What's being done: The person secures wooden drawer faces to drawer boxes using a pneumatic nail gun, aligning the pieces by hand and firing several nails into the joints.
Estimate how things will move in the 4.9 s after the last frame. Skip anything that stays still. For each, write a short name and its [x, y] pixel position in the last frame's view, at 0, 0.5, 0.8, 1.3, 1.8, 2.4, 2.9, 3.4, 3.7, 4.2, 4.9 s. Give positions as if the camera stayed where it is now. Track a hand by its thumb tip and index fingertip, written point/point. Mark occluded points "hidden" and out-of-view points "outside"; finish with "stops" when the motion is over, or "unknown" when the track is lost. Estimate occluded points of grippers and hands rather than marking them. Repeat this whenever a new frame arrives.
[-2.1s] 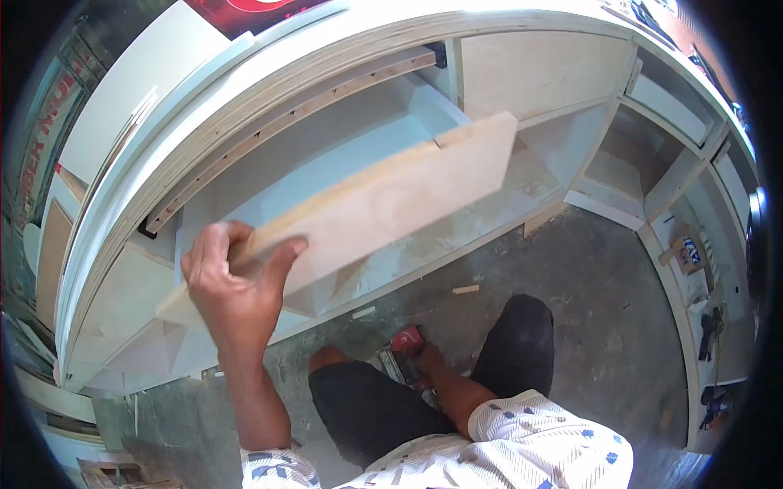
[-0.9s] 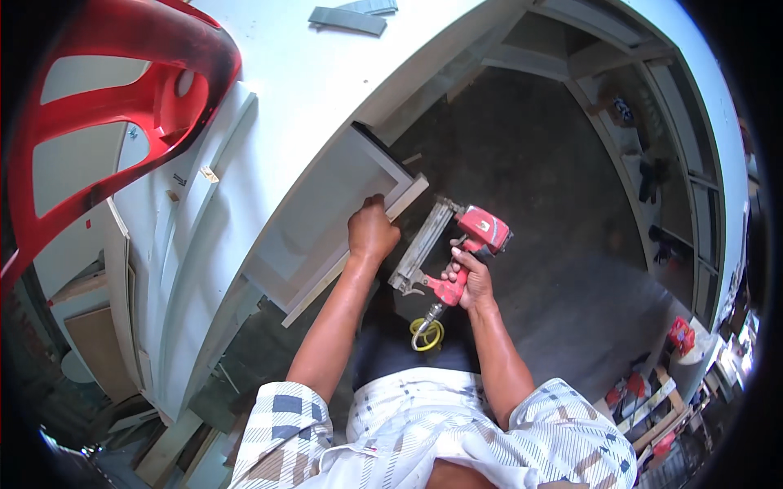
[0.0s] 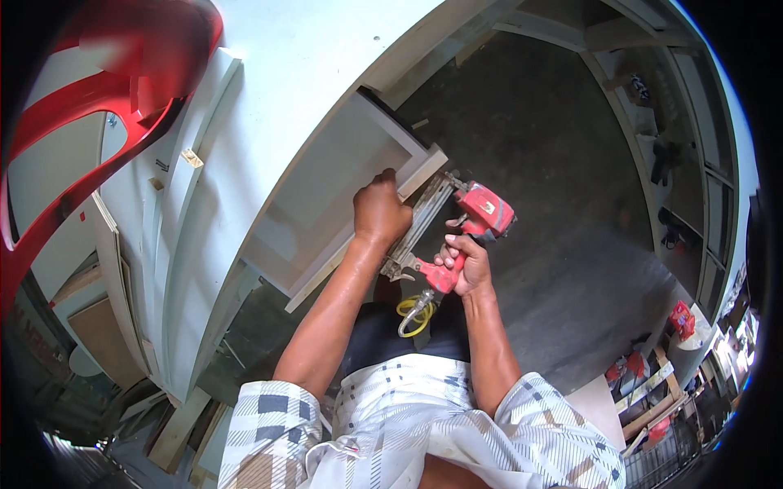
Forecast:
red pneumatic nail gun: [465, 225] [472, 232] [471, 232] [472, 228] [468, 223] [468, 222] [434, 305] [368, 325] [367, 325] [367, 324] [368, 316]
white drawer with plywood face: [340, 196] [342, 199] [342, 198] [340, 196] [343, 195] [336, 201] [354, 202] [345, 218] [347, 231] [335, 235] [339, 249]
left hand: [403, 198]/[391, 183] [406, 205]/[397, 188] [407, 206]/[397, 190] [407, 208]/[395, 185] [406, 210]/[396, 183] [406, 203]/[397, 184] [326, 295]/[311, 263] [323, 300]/[312, 271] [331, 301]/[324, 277] stops
right hand: [451, 238]/[448, 224] [458, 245]/[455, 229] [457, 246]/[454, 229] [456, 245]/[454, 229] [453, 236]/[450, 222] [453, 230]/[450, 218] [424, 307]/[425, 296] [358, 337]/[359, 324] [356, 336]/[356, 323] [354, 333]/[357, 320] [356, 320]/[358, 321]

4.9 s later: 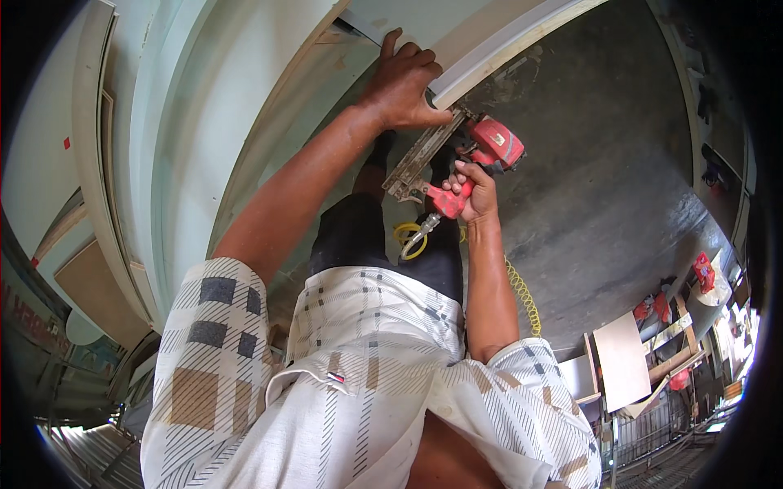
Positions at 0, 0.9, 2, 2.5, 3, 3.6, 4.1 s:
red pneumatic nail gun: [477, 154] [475, 153] [577, 215] [645, 162] [660, 82] [651, 78] [662, 57]
white drawer with plywood face: [471, 27] [466, 22] outside outside hidden hidden hidden
left hand: [443, 111]/[435, 76] [439, 114]/[430, 79] [379, 13]/outside [481, 12]/[465, 13] outside outside outside
right hand: [459, 162]/[461, 164] [459, 166]/[456, 153] [568, 211]/[570, 208] [639, 150]/[639, 154] [657, 85]/[654, 84] [650, 84]/[647, 83] [661, 62]/[656, 61]

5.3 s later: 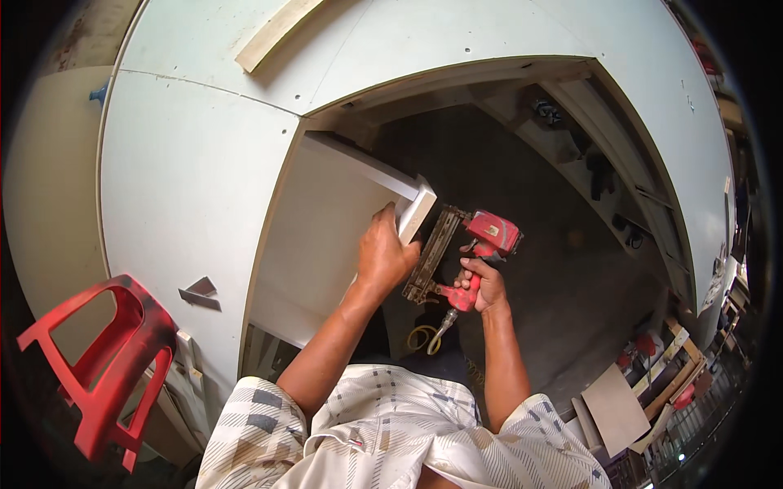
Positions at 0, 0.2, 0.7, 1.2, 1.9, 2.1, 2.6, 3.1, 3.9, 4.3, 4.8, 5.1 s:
white drawer with plywood face: [336, 238] [345, 226] [352, 223] [346, 227] [345, 225] [345, 224] [352, 218] [358, 201] [353, 209] [351, 208] [348, 223] [334, 248]
left hand: [411, 241]/[391, 205] [410, 249]/[391, 209] [410, 253]/[395, 214] [407, 249]/[395, 214] [409, 250]/[396, 211] [409, 251]/[395, 211] [410, 253]/[396, 214] [409, 251]/[396, 216] [407, 252]/[394, 213] [409, 252]/[397, 213] [410, 252]/[398, 214] [416, 242]/[406, 214]
right hand: [466, 261]/[463, 250] [474, 262]/[471, 252] [461, 264]/[458, 252] [458, 276]/[454, 264] [466, 279]/[463, 264] [465, 269]/[462, 256] [458, 257]/[454, 247] [460, 257]/[454, 250] [460, 263]/[454, 251] [460, 265]/[456, 254] [460, 276]/[457, 262] [461, 268]/[458, 255]

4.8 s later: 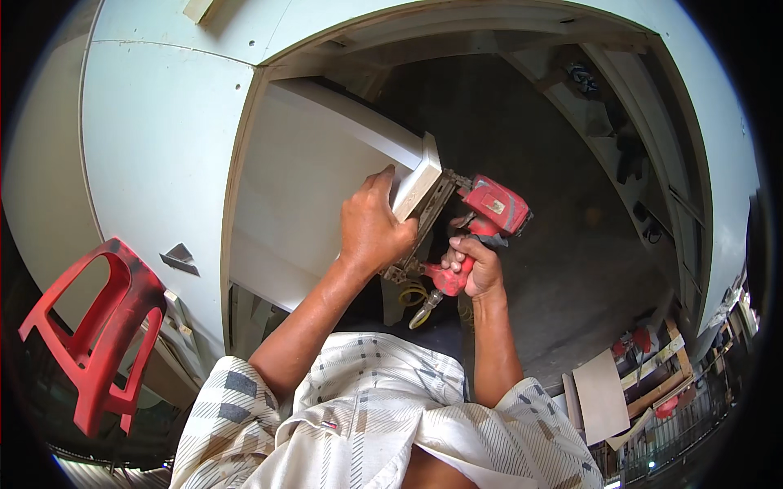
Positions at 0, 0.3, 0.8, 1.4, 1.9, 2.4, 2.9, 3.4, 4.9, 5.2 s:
red pneumatic nail gun: [477, 220] [476, 213] [432, 268] [382, 314] [377, 316] [375, 315] [380, 299] [379, 296] [372, 302] [390, 289]
white drawer with plywood face: [318, 193] [311, 195] [315, 223] [330, 220] [338, 226] [343, 230] [348, 235] [345, 235] [312, 225] [281, 221]
left hand: [400, 213]/[388, 168] [408, 202]/[398, 168] [299, 278]/[289, 266] [301, 248]/[300, 247] [298, 250]/[300, 247] [298, 255]/[297, 254] [298, 257]/[298, 256] [296, 259]/[296, 258] [291, 243]/[291, 247] [342, 294]/[336, 283]
right hand: [456, 241]/[454, 224] [458, 232]/[455, 216] [424, 276]/[426, 276] [372, 322]/[372, 309] [367, 324]/[365, 309] [364, 323]/[363, 309] [371, 307]/[371, 295] [370, 303]/[370, 290] [361, 312]/[358, 298] [379, 299]/[382, 287]

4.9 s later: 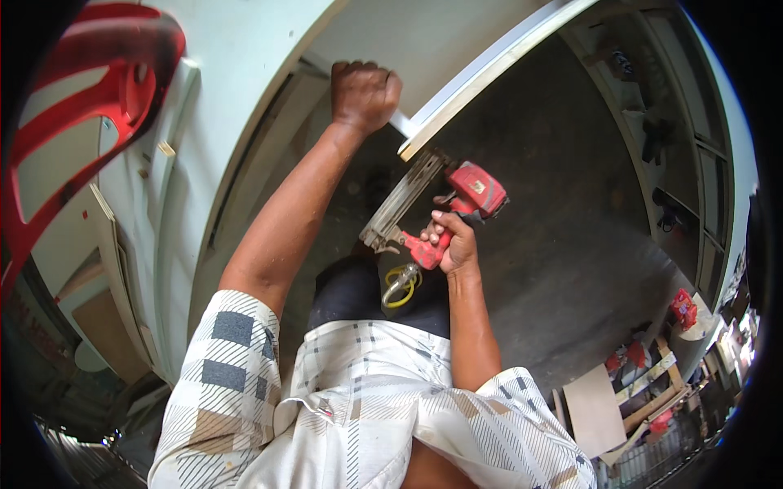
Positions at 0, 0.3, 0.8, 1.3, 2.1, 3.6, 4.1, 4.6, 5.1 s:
red pneumatic nail gun: [455, 203] [472, 198] [547, 254] [536, 256] [477, 316] [338, 392] [311, 367] [312, 413] [300, 401]
white drawer with plywood face: [440, 51] outside hidden outside [459, 244] [459, 244] [459, 244] [459, 244] hidden
white drawer with plywood face: hidden hidden hidden hidden [140, 322] hidden [182, 292] [186, 297] [192, 335]
left hand: [390, 80]/[382, 91] [473, 121]/[474, 100] [367, 66]/[367, 32] [322, 80]/[311, 58] [250, 358]/[252, 355] [178, 265]/[177, 244] [171, 300]/[173, 283] [205, 333]/[227, 330] [219, 341]/[228, 344]
right hand: [438, 216]/[434, 200] [458, 209]/[458, 199] [539, 255]/[541, 248] [531, 255]/[532, 252] [472, 311]/[477, 316] [331, 398]/[340, 394] [304, 376]/[310, 370] [304, 415]/[310, 412] [294, 403]/[296, 395]

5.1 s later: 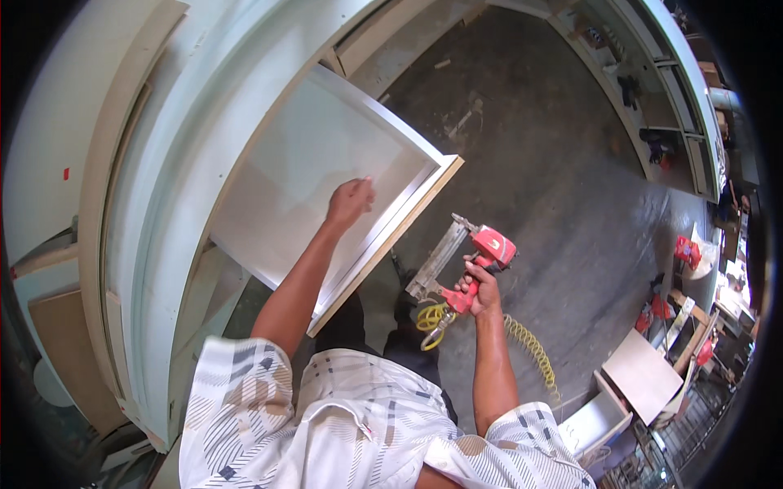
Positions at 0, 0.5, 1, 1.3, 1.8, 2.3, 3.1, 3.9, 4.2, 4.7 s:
red pneumatic nail gun: [475, 258] [443, 249] [459, 235] [456, 222] [451, 222] [451, 216] stops
white drawer with plywood face: [328, 196] [330, 196] [332, 177] [336, 179] [334, 174] [329, 174] [330, 175] [328, 173] stops
left hand: [368, 176]/[375, 195] [391, 190]/[380, 206] [372, 87]/[362, 97] [376, 89]/[363, 109] [365, 88]/[353, 105] [359, 86]/[350, 102] [364, 83]/[357, 99] [365, 83]/[359, 97] stops
right hand: [469, 264]/[466, 258] [426, 255]/[427, 249] [446, 244]/[447, 236] [440, 230]/[439, 223] [435, 233]/[433, 226] [435, 225]/[434, 219] [435, 219]/[434, 212] stops

